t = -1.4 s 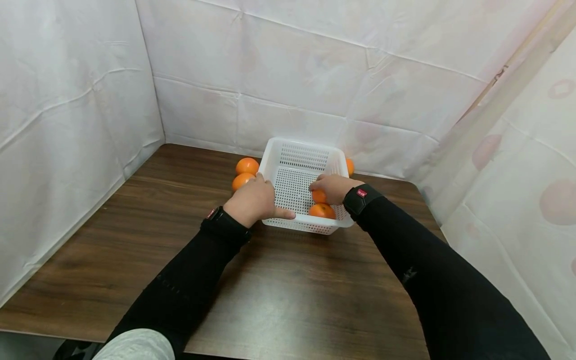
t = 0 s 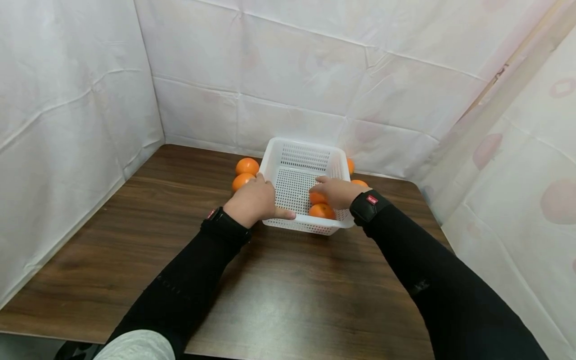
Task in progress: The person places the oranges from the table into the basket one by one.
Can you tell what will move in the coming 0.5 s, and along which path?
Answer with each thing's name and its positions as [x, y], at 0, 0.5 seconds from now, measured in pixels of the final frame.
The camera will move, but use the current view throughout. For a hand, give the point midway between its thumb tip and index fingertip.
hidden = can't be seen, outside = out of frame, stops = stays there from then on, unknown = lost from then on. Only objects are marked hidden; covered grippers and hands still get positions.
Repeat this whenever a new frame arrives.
right hand: [318, 196] [331, 186]

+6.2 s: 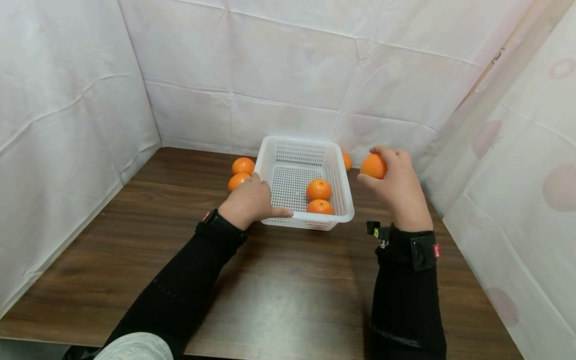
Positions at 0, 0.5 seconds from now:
orange: [374, 168] [355, 171]
right hand: [366, 165] [350, 168]

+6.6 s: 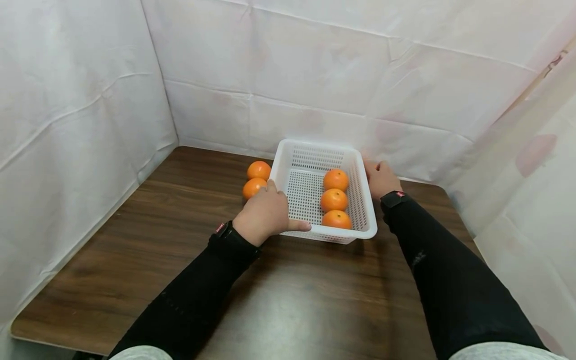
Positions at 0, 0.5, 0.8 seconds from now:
orange: [369, 179] [371, 188] [374, 195]
right hand: [364, 173] [363, 189] [364, 195]

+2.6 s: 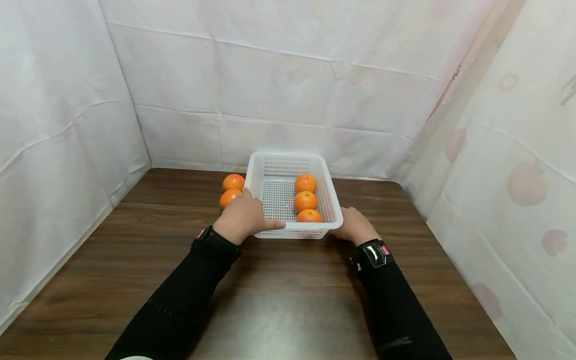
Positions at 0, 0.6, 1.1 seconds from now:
orange: hidden [356, 201] [334, 181]
right hand: [329, 224] [347, 201] [324, 179]

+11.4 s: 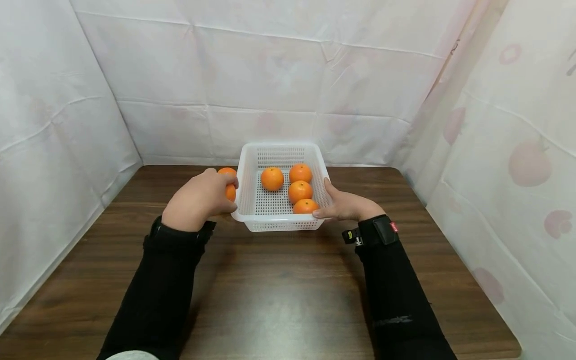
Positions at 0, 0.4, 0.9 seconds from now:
orange: [229, 193] [236, 182] [234, 168]
left hand: [229, 200] [245, 184] [251, 170]

